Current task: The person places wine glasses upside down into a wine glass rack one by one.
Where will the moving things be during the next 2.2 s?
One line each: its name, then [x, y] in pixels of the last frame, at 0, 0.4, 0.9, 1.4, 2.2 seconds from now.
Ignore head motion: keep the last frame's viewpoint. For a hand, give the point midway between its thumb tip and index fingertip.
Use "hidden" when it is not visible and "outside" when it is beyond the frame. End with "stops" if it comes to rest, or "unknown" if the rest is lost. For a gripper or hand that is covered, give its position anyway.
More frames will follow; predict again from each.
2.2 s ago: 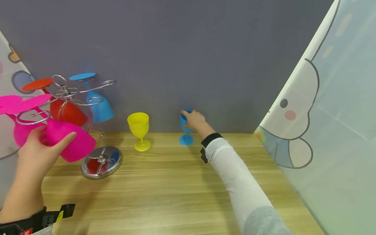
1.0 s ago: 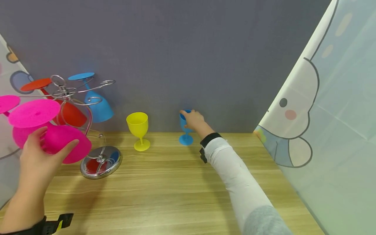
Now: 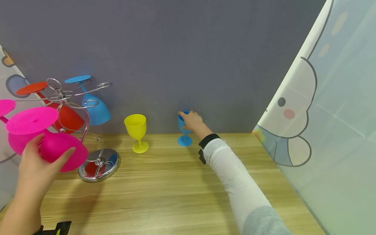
left hand: [48, 144] [48, 143] [36, 138] [21, 136] unknown

